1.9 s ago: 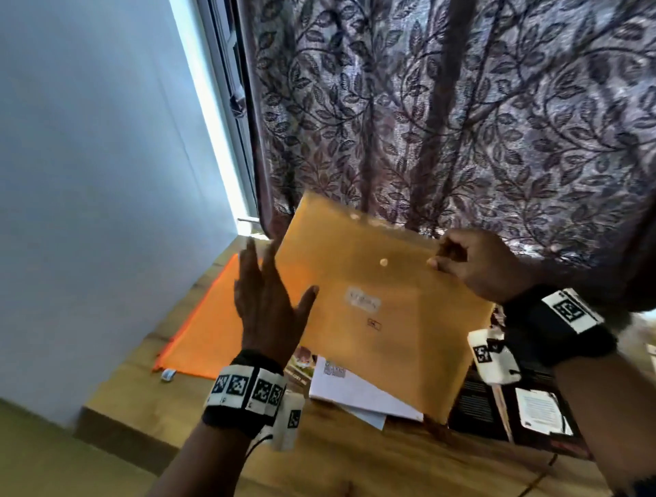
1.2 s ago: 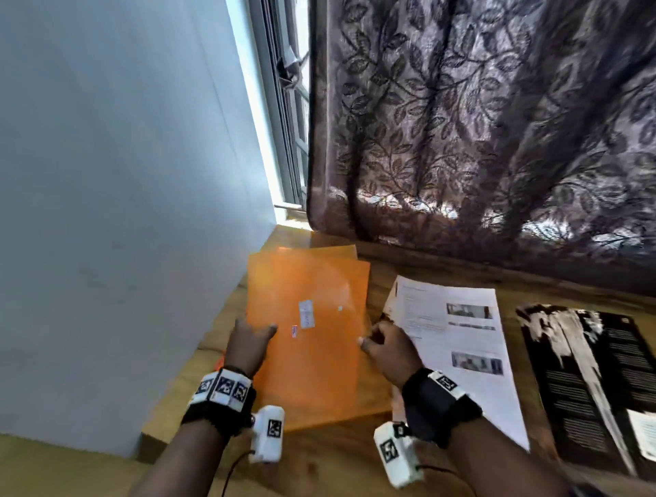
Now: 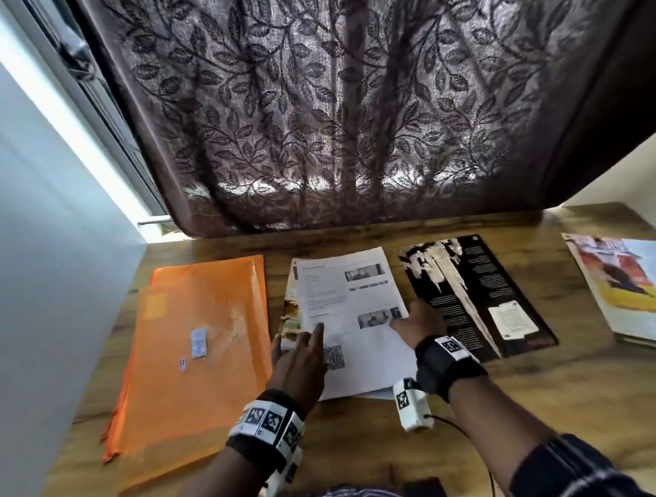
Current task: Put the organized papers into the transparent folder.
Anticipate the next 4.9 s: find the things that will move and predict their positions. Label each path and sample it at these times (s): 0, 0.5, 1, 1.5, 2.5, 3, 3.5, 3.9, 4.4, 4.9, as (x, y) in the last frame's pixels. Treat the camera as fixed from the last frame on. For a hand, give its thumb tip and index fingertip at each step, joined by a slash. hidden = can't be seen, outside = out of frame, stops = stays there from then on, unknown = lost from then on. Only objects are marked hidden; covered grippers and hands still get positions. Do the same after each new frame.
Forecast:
stack of white printed papers: (351, 320) (350, 318) (344, 317) (345, 315) (356, 252) (357, 258) (358, 262) (335, 285) (339, 311) (310, 335)
left hand: (324, 360)/(318, 316) (322, 367)/(313, 311) (319, 367)/(321, 339) (319, 371)/(321, 343) (307, 251)/(302, 234) (322, 263)/(325, 248) (328, 293)/(328, 278) (312, 314)/(303, 300) (261, 367)/(246, 331) (246, 362)/(232, 346)
right hand: (387, 322)/(404, 317) (381, 312)/(391, 304) (372, 302)/(371, 291) (376, 304)/(378, 297) (386, 267)/(388, 252) (383, 250)/(380, 234) (377, 281)/(375, 271) (373, 298)/(369, 294) (375, 324)/(371, 321) (351, 338)/(346, 335)

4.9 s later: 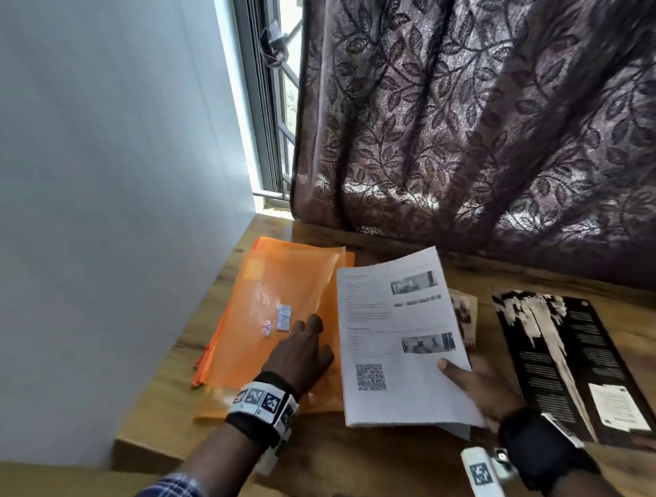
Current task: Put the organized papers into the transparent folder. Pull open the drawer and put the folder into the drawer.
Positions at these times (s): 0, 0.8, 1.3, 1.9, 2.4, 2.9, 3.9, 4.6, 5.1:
translucent orange folder: (279, 326) (287, 330) (291, 333) (288, 330) (287, 329) (307, 332) (312, 337) (312, 334) (318, 334)
stack of white printed papers: (400, 343) (381, 314) (371, 316) (359, 322) (362, 324) (318, 320) (314, 326) stops
left hand: (331, 347)/(321, 328) (332, 369)/(336, 317) (342, 366)/(347, 323) (337, 333)/(330, 330) (334, 326)/(328, 301) (352, 328)/(347, 300) (348, 369)/(344, 367) (322, 411)/(314, 377) outside
right hand: (439, 361)/(432, 357) (411, 316)/(407, 312) (386, 333)/(383, 329) (390, 323)/(392, 328) (394, 336)/(392, 330) (360, 327)/(359, 324) (388, 316)/(385, 319) (371, 402)/(387, 368) outside

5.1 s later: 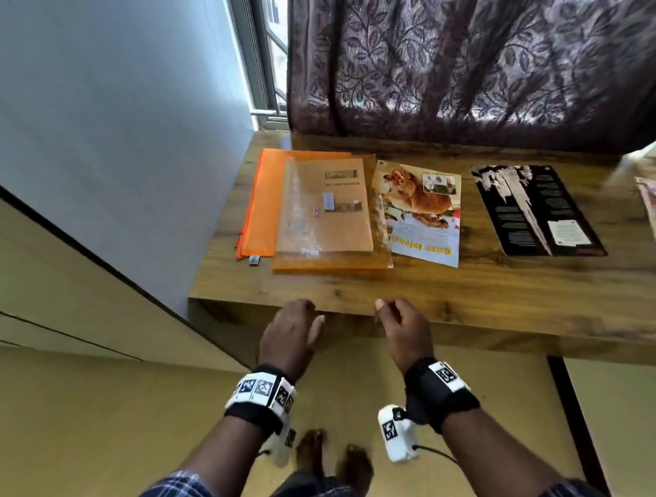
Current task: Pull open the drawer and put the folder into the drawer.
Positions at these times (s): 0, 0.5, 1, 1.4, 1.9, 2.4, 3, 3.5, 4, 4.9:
translucent orange folder: (328, 212) (328, 212) (328, 212) (328, 212) (328, 212) (328, 212) (328, 212) (336, 215) (374, 279) (368, 289)
stack of white printed papers: (326, 205) (326, 205) (326, 205) (326, 205) (326, 205) (326, 205) (326, 205) (334, 210) (367, 276) (363, 289)
wooden desk drawer: (374, 324) (354, 332) (365, 334) (370, 350) (368, 364) (359, 368) stops
left hand: (323, 315)/(314, 308) (252, 315)/(287, 319) (242, 323)/(275, 330) (230, 372)/(270, 374) (228, 423)/(264, 425) (301, 398)/(317, 412) (300, 255)/(294, 240) (309, 248)/(310, 252) (318, 245)/(303, 212) (302, 245)/(286, 243)
right hand: (379, 303)/(377, 311) (422, 332)/(389, 324) (425, 340)/(394, 337) (437, 396)/(398, 394) (451, 453)/(405, 448) (458, 384)/(440, 395) (377, 251)/(387, 260) (385, 256)/(392, 253) (453, 279)/(448, 268) (430, 315)/(437, 300)

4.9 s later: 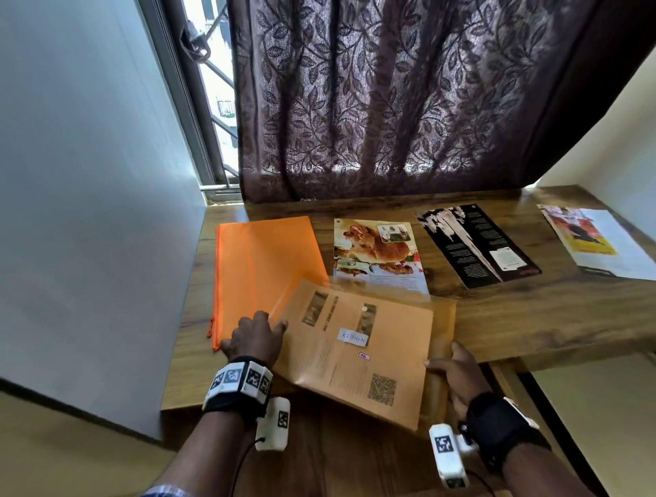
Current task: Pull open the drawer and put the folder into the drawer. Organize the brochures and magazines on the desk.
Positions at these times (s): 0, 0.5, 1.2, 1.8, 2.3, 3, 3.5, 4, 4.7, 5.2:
translucent orange folder: (359, 350) (377, 445) (371, 445) (365, 439) (363, 429) hidden hidden hidden hidden hidden
stack of white printed papers: (354, 351) (372, 449) (367, 446) (359, 440) (359, 429) hidden hidden hidden hidden hidden
wooden desk drawer: (359, 451) (359, 451) (359, 451) (359, 451) (365, 449) (351, 402) (356, 392) hidden hidden hidden
Bear Island brochure: (377, 259) (377, 259) (377, 259) (377, 259) (377, 259) (377, 259) (377, 259) (377, 259) (388, 255) (387, 244)
left hand: (284, 320)/(265, 320) (268, 468)/(265, 479) (278, 485)/(286, 447) (297, 465)/(282, 442) outside (327, 405)/(357, 353) (336, 385)/(354, 344) (380, 344)/(376, 333) (386, 300)/(367, 274) (387, 276)/(375, 272)
right hand: (425, 365)/(426, 347) (466, 423)/(460, 411) (433, 408)/(429, 401) (433, 403)/(435, 403) outside (389, 395)/(361, 348) (388, 378)/(359, 337) (399, 324)/(385, 321) (413, 259)/(428, 257) (414, 256)/(417, 258)

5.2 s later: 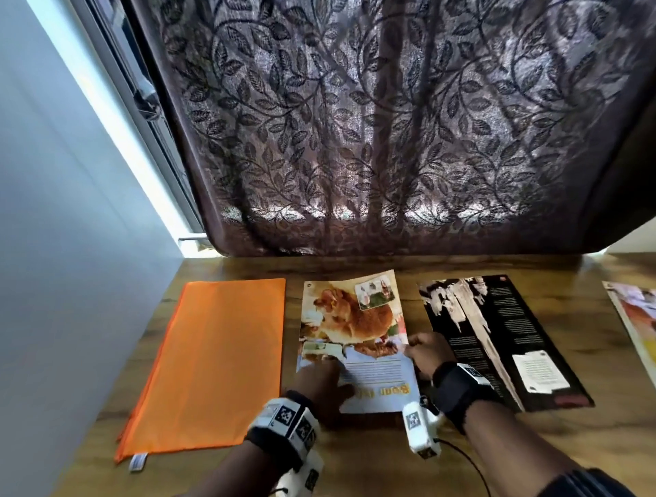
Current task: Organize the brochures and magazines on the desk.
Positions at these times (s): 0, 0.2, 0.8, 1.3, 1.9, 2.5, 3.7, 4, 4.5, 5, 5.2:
Bear Island brochure: (356, 341) (354, 335) (343, 331) (317, 341) (347, 306) (357, 350) (601, 371) stops
black brochure with tower: (499, 340) (499, 340) (499, 340) (499, 340) (499, 340) (499, 340) (499, 337) (513, 337) (489, 359) (395, 338) (375, 362)
left hand: (351, 385)/(342, 371) (318, 348)/(311, 338) (303, 350)/(305, 336) (306, 307)/(317, 295) (298, 303)/(298, 298) (331, 351)/(321, 314) (465, 369)/(456, 327) (467, 325)/(461, 282) (501, 298)/(508, 291) (356, 319)/(351, 301) (327, 351)/(318, 327)
right hand: (402, 351)/(405, 356) (404, 348)/(402, 347) (400, 342)/(399, 342) (352, 307)/(338, 279) (415, 289)/(414, 294) (416, 336)/(418, 331) (557, 343)/(552, 344) (567, 333)/(568, 339) (530, 310)/(534, 312) (462, 326)/(465, 327) (420, 338)/(424, 331)

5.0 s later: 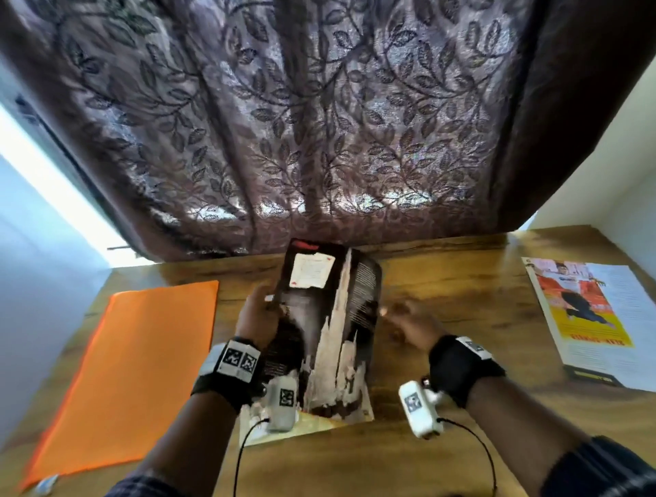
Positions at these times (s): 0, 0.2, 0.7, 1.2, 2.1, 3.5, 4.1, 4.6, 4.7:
Bear Island brochure: (308, 425) (308, 425) (308, 425) (342, 308) hidden hidden hidden hidden hidden
black brochure with tower: (323, 330) (296, 356) (284, 367) (287, 365) (429, 266) (457, 339) stops
left hand: (280, 315)/(277, 297) (251, 350)/(244, 327) (253, 372)/(248, 337) (264, 369)/(253, 342) (369, 273)/(375, 254) (409, 322)/(380, 299) (563, 350)/(553, 328) (562, 356)/(564, 343) (564, 355)/(564, 342)
right hand: (380, 312)/(383, 314) (341, 328)/(349, 321) (337, 342)/(341, 330) (339, 335)/(352, 327) (484, 267)/(475, 255) (550, 325)/(544, 321) (625, 342)/(629, 319) outside (655, 332)/outside

